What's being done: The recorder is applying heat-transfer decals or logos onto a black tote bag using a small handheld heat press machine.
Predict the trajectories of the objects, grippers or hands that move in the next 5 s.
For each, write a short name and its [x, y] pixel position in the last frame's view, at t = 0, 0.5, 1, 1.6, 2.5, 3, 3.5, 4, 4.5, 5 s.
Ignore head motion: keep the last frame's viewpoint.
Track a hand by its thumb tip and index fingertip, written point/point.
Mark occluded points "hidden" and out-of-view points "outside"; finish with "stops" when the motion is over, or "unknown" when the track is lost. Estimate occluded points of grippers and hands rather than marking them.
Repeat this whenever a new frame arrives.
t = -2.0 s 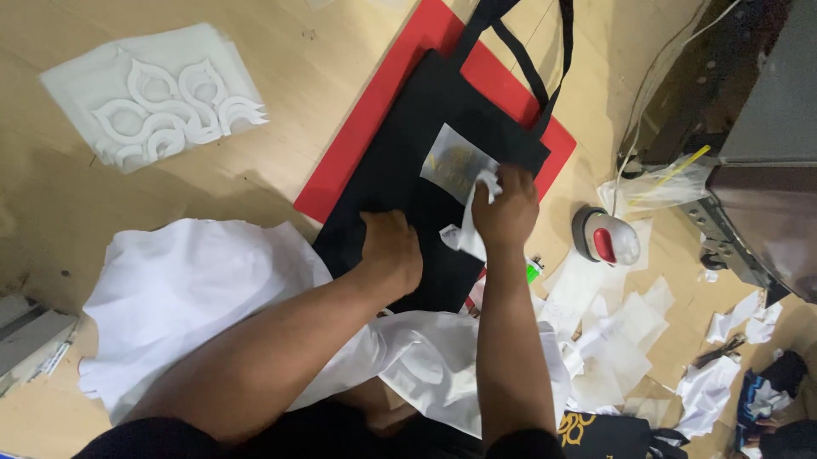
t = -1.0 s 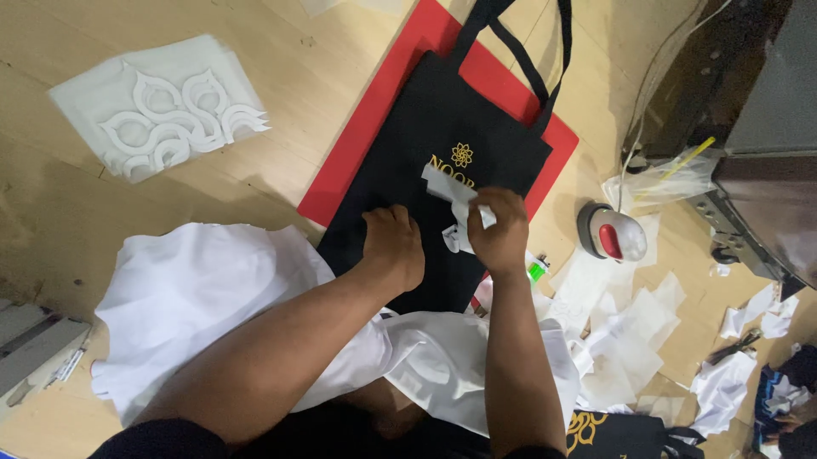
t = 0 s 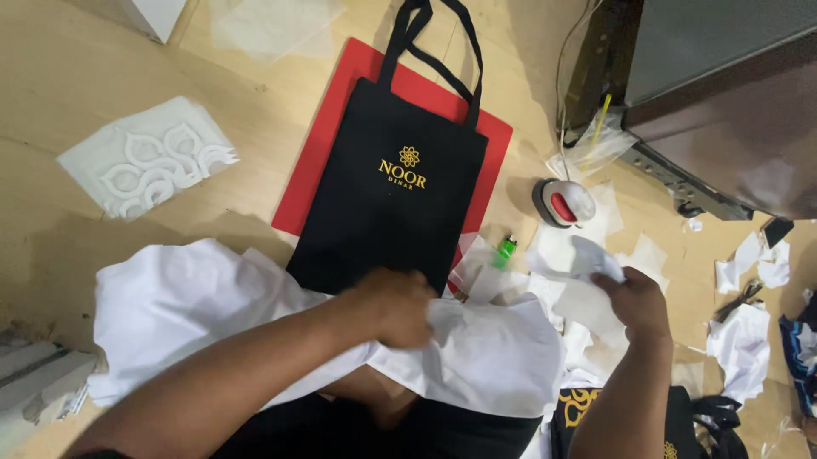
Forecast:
small white and red heat press: [568, 201] [568, 201] [569, 200] [418, 171] [427, 168] [427, 163] [425, 165] [451, 164] [441, 178] [435, 180]
left hand: [429, 335]/[416, 310] [426, 243]/[426, 202] [305, 277]/[276, 246] [162, 307]/[121, 261] [392, 244]/[386, 229] [390, 246]/[384, 226] [392, 243]/[386, 232] [389, 242]/[385, 233] [385, 235]/[379, 228] [385, 227]/[382, 212]
right hand: [594, 278]/[606, 285] [594, 246]/[635, 232] [567, 201]/[591, 184] [401, 128]/[407, 137] [394, 119]/[400, 130] [396, 121]/[400, 127] [395, 120]/[400, 128] [423, 112]/[423, 118] [411, 131]/[414, 138] [404, 138]/[411, 151]

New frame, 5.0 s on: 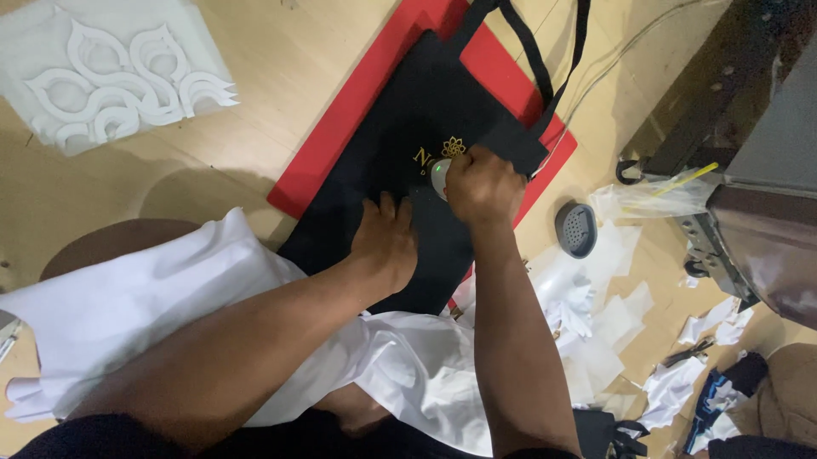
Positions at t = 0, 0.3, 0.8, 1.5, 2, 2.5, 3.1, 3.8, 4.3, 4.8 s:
small white and red heat press: [458, 179] [456, 179] [458, 180] [466, 154] [464, 142] [462, 142] [463, 174] [457, 182] [660, 316] [622, 290]
left hand: [403, 252]/[402, 226] [403, 248]/[405, 221] [410, 245]/[411, 215] [414, 249]/[412, 216] [407, 251]/[404, 223] [410, 247]/[403, 224] [405, 239]/[407, 212] [397, 241]/[401, 212] [380, 256]/[359, 231] [217, 433]/[198, 359]
right hand: [466, 156]/[465, 169] [465, 158]/[463, 170] [468, 156]/[466, 167] [479, 124]/[482, 133] [477, 112]/[478, 122] [475, 113]/[475, 121] [483, 153]/[485, 160] [476, 166]/[480, 161] [655, 314]/[673, 316] [514, 296]/[538, 291]

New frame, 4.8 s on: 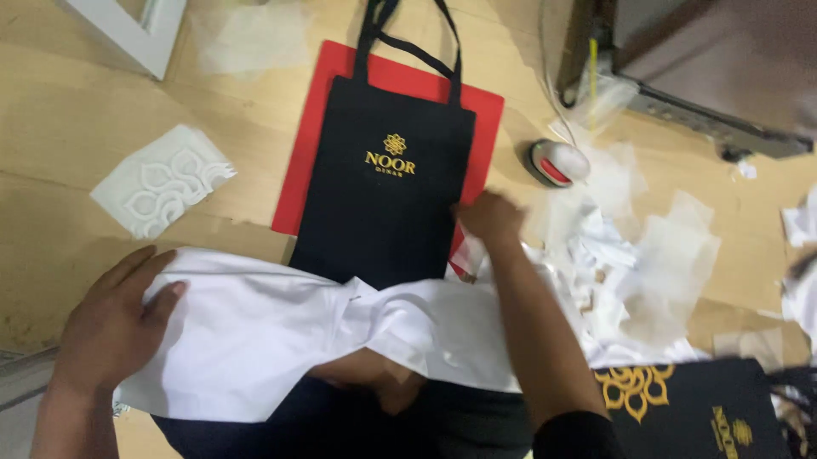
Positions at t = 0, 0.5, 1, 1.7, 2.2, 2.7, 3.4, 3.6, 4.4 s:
black tote bag with gold logo: [383, 185] [417, 169] [422, 227] [512, 384] [623, 350] [441, 30] [350, 118] [352, 122] [359, 128]
left hand: [184, 287]/[169, 252] [348, 209]/[341, 198] [406, 254]/[386, 201] [475, 456]/[498, 447] [361, 298]/[362, 274] [201, 30]/[210, 2] [345, 187]/[341, 171] [354, 188]/[351, 183] [344, 203]/[332, 172]
right hand: [454, 209]/[485, 201] [484, 233]/[486, 186] [401, 384]/[464, 315] outside outside [663, 137]/[692, 135] [425, 200]/[434, 180] [426, 201]/[434, 190] [397, 231]/[410, 193]

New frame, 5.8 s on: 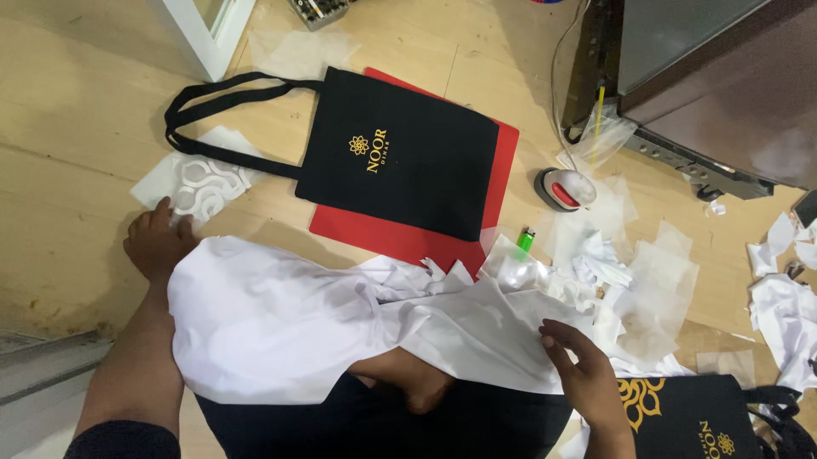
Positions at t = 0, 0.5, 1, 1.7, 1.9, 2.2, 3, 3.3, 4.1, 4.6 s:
gold floral transfer sheet: [194, 182] [76, 171] [493, 301] [429, 202] [426, 215] [448, 205] [438, 210] [438, 209] stops
left hand: [189, 222]/[169, 207] [86, 190]/[34, 143] [498, 387]/[508, 345] [422, 193]/[416, 192] [408, 205]/[399, 200] [429, 196]/[428, 192] [423, 266]/[429, 231] [419, 269]/[429, 231] stops
right hand: [546, 342]/[546, 324] [535, 341]/[533, 322] [524, 320]/[518, 292] [489, 238]/[485, 226] [472, 238]/[476, 235] [464, 236]/[461, 233] [466, 235]/[478, 240] [476, 238]/[480, 248] [472, 243]/[475, 248] [476, 237]/[477, 246]

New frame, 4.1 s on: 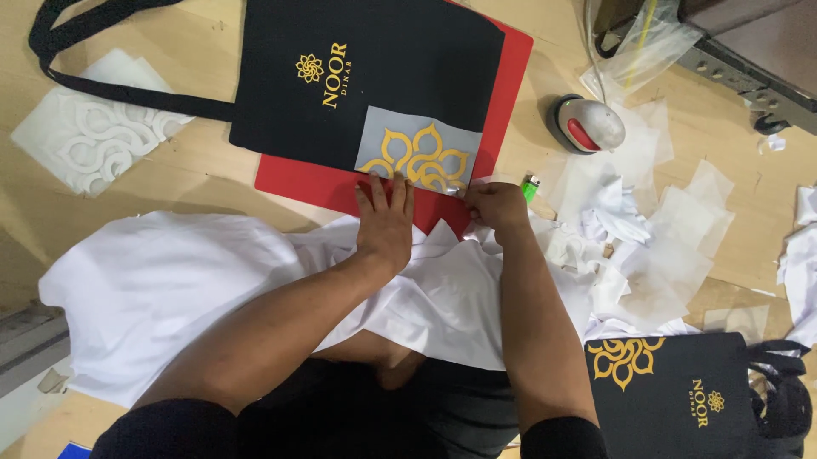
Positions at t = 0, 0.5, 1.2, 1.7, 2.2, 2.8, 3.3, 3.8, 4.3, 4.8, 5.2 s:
small white and red heat press: [591, 125] [591, 125] [591, 125] [591, 125] [585, 124] [499, 171] [456, 181] [456, 182] [452, 182] [432, 177] [418, 174]
left hand: [396, 232]/[405, 180] [393, 232]/[404, 179] [393, 235]/[405, 182] [393, 238]/[412, 183] [394, 240]/[411, 182] [395, 238]/[411, 181] [392, 237]/[406, 181] [380, 236]/[379, 188] [365, 249]/[370, 196] [377, 236]/[371, 186] [373, 235]/[365, 192]
right hand: [464, 194]/[467, 199] [469, 188]/[469, 198] [466, 193]/[468, 198] [467, 194]/[471, 201] [573, 134]/[618, 103] [514, 153]/[515, 158] [456, 161]/[463, 167] [455, 163]/[461, 172] [455, 164]/[457, 173] [429, 156]/[435, 164] [412, 155]/[419, 163]

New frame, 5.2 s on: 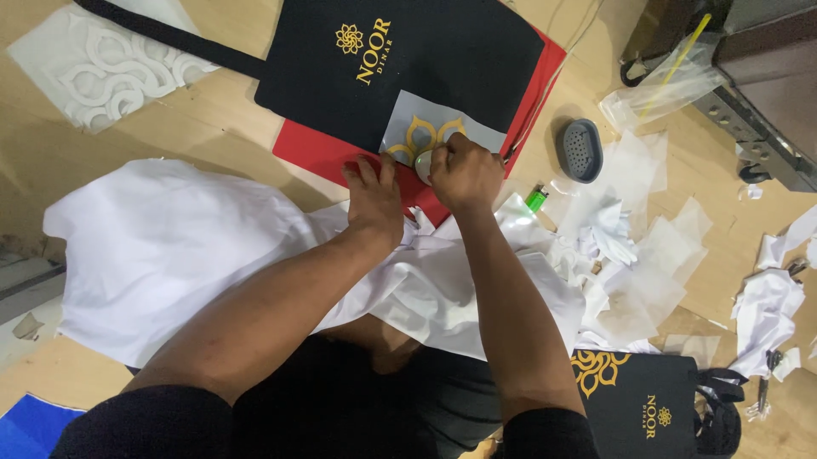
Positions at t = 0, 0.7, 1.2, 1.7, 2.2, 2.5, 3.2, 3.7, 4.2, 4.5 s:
small white and red heat press: [440, 166] [424, 156] [410, 148] [406, 140] [410, 144] [548, 154] [495, 157] [483, 143] [469, 120] [458, 100]
left hand: [384, 219]/[383, 174] [370, 198]/[370, 142] [403, 234]/[394, 214] [455, 366]/[474, 341] [475, 327]/[493, 289] [496, 291]/[512, 251] [419, 202]/[415, 166] [413, 196]/[408, 162] [414, 187]/[405, 159] [413, 186]/[403, 167]
right hand: [444, 146]/[447, 155] [427, 134]/[432, 144] [412, 125]/[415, 135] [410, 118]/[412, 129] [414, 121]/[420, 133] [575, 143]/[565, 150] [513, 135]/[508, 146] [500, 121]/[496, 132] [488, 89]/[488, 105] [472, 67]/[476, 86]

